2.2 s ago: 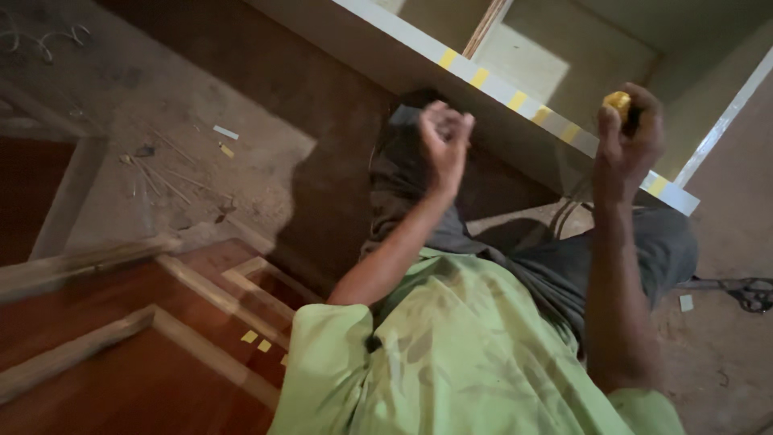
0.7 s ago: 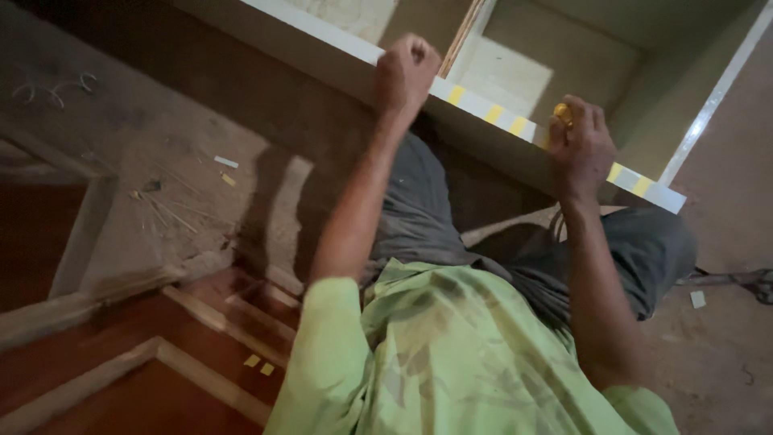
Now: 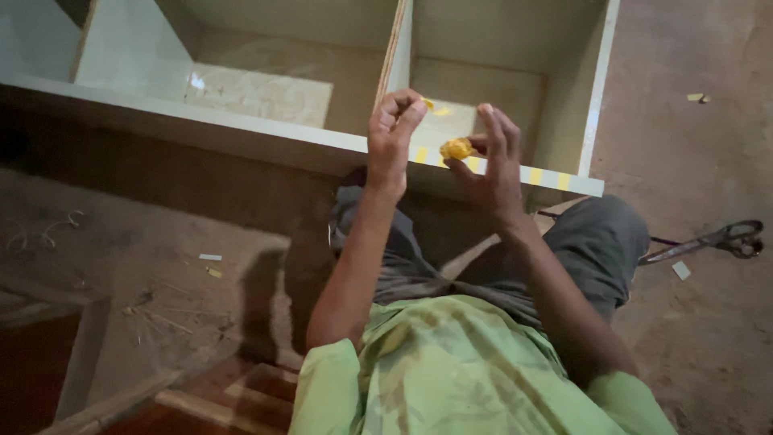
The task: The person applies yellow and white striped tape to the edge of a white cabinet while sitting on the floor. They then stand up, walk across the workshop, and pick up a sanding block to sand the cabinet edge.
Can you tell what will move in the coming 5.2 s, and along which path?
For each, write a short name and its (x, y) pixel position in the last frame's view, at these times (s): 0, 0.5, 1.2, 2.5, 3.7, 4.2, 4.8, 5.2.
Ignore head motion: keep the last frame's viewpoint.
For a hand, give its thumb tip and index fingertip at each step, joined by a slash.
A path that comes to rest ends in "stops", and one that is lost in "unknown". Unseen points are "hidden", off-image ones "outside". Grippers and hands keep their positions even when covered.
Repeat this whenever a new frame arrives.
crumpled ball of yellow tape: (455, 150) (470, 133) (508, 133) (487, 144) (486, 143) (486, 140) (501, 141) (476, 150)
strip of yellow tape: (429, 105) (457, 136) hidden hidden hidden hidden hidden hidden
strip of yellow tape: (386, 146) (386, 146) (386, 146) (386, 146) (388, 147) (390, 130) (399, 124) (426, 79)
left hand: (420, 105)/(422, 101) (444, 145)/(444, 142) (421, 180)/(405, 165) (386, 160)/(388, 164) (385, 160)/(387, 165) (382, 72)/(383, 91) (397, 130)/(390, 130) (431, 69)/(425, 75)
right hand: (450, 161)/(484, 110) (461, 143)/(478, 120) (507, 133)/(507, 124) (486, 147)/(490, 134) (484, 147)/(490, 136) (483, 145)/(490, 133) (494, 144)/(502, 132) (470, 151)/(479, 137)

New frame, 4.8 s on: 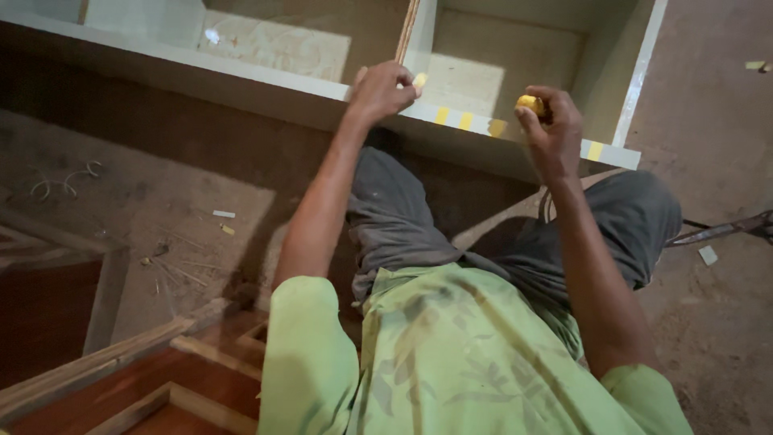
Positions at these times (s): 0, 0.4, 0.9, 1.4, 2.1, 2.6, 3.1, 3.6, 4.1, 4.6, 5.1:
crumpled ball of yellow tape: (529, 105) (500, 112) (509, 97) (507, 91) (521, 103) (512, 110) (512, 110) (509, 110) (513, 102) (485, 110) (496, 108)
strip of yellow tape: (419, 82) (453, 31) (491, 94) hidden hidden hidden hidden hidden hidden hidden hidden
strip of yellow tape: (441, 115) (441, 115) (441, 115) (441, 115) (441, 115) (441, 115) (441, 115) (441, 115) (448, 90) (478, 75) (490, 100)
left hand: (417, 89)/(410, 89) (458, 19)/(451, 26) (503, 93)/(505, 78) (456, 120)/(474, 95) (467, 135)/(418, 129) (453, 139)/(422, 133) (438, 133)/(432, 134) (430, 148)/(420, 138) (450, 75)/(451, 76) (477, 59)/(480, 37) (485, 93)/(488, 85)
right hand: (520, 108)/(531, 94) (494, 114)/(506, 98) (504, 109)/(529, 84) (511, 92)/(517, 88) (515, 103)/(529, 95) (508, 108)/(521, 99) (504, 108)/(520, 101) (504, 109)/(516, 102) (502, 107)/(523, 95) (473, 117)/(516, 53) (492, 118)/(501, 89)

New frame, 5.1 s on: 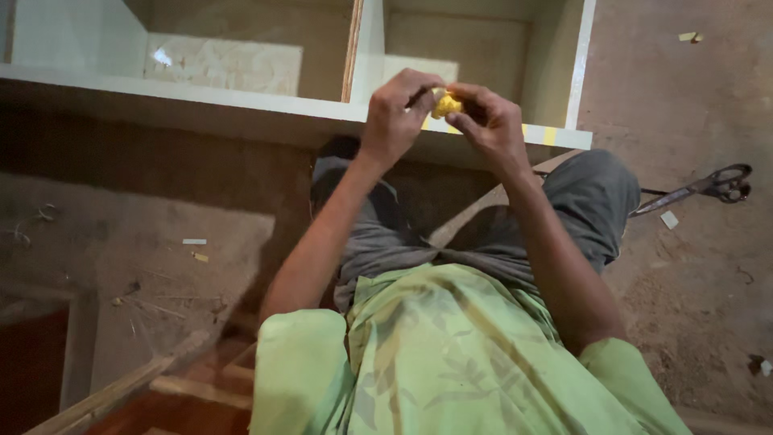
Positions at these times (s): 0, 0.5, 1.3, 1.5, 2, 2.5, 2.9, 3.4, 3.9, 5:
crumpled ball of yellow tape: (448, 105) (449, 109) (501, 85) (495, 88) (493, 94) (492, 95) (492, 93) (501, 87) (475, 90) (471, 95)
strip of yellow tape: (422, 120) (422, 120) (422, 120) (422, 120) (422, 120) (422, 121) (422, 123) (424, 65) (468, 70) hidden
left hand: (435, 92)/(437, 83) (442, 138)/(431, 88) (438, 156)/(394, 131) (450, 156)/(403, 133) (419, 139)/(413, 143) (413, 133)/(420, 130) (405, 142)/(406, 102) (418, 46)/(420, 46) (470, 60)/(474, 53) (455, 118)/(461, 94)
right hand: (445, 115)/(451, 86) (457, 110)/(452, 90) (494, 92)/(502, 79) (494, 97)/(499, 78) (490, 103)/(497, 81) (488, 101)/(495, 83) (485, 101)/(496, 83) (491, 97)/(502, 75) (463, 110)/(486, 64) (475, 109)/(482, 84)

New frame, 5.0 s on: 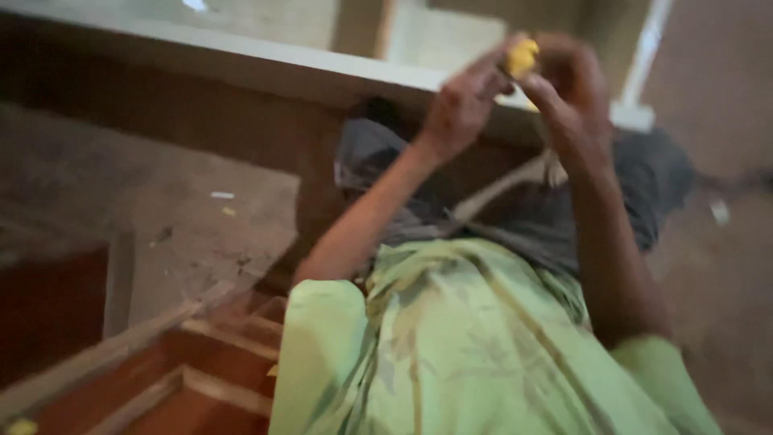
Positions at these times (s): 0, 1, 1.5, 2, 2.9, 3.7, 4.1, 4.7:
crumpled ball of yellow tape: (522, 58) (541, 63) (539, 60) (538, 62) (561, 63) (567, 55) (589, 50) (569, 63)
strip of yellow tape: (497, 90) (497, 90) (497, 91) (498, 94) (555, 43) hidden hidden hidden
left hand: (500, 84)/(511, 57) (488, 127)/(462, 105) (491, 105)/(494, 110) (479, 106)/(495, 63) (558, 23)/(554, 27) (560, 75)/(579, 31) (512, 105)/(495, 76) (541, 156)/(501, 111)
right hand: (525, 74)/(537, 45) (530, 74)/(553, 53) (529, 71)/(553, 54) (527, 74)/(551, 57) (545, 74)/(573, 43) (567, 77)/(575, 44) (578, 60)/(599, 39) (561, 72)/(580, 54)

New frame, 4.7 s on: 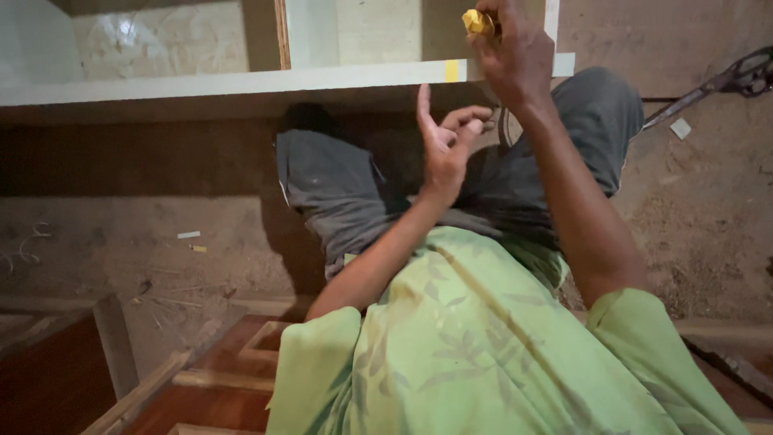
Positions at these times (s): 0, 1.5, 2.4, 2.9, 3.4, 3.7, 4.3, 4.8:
crumpled ball of yellow tape: (477, 22) (476, 21) (477, 44) (480, 28) (473, 19) (515, 22) (488, 11) (485, 12)
strip of yellow tape: (452, 70) (452, 70) (470, 4) (478, 22) hidden hidden hidden hidden
left hand: (474, 127)/(425, 88) (454, 124)/(441, 112) outside (470, 52)/(470, 33) (478, 48)/outside (496, 69)/(482, 5) (500, 132)/(459, 89) (475, 89)/(479, 100)
right hand: (473, 33)/(485, 9) (469, 29)/(484, 4) (475, 61)/(486, 27) (472, 39)/(479, 10) (499, 38)/outside (526, 28)/(523, 13) (487, 16)/(504, 8) (484, 18)/(500, 1)

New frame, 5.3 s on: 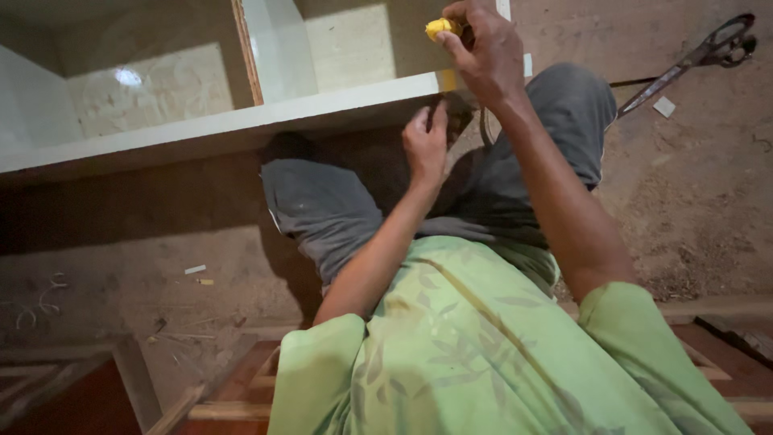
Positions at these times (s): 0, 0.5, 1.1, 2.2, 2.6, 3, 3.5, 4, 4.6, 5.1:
crumpled ball of yellow tape: (441, 29) (440, 29) (441, 30) (501, 42) (481, 47) (472, 55) (509, 37) (498, 10) (540, 20) (539, 36)
strip of yellow tape: (447, 80) (447, 80) (448, 85) outside (470, 42) hidden hidden hidden hidden hidden
left hand: (442, 107)/(450, 116) (442, 107)/(442, 119) (447, 102)/(452, 108) outside (471, 30)/(464, 21) (488, 101)/(462, 35) (496, 51)/outside (465, 86)/(476, 65) (481, 85)/(484, 61) (484, 91)/(488, 63)
right hand: (440, 35)/(452, 15) (439, 35)/(452, 14) (440, 34)/(451, 13) (505, 49)/(511, 31) (483, 44)/(495, 21) (498, 38)/(481, 50) (507, 60)/(518, 20) (493, 29)/(510, 3) (530, 35)/(549, 4) (528, 53)/(553, 16)

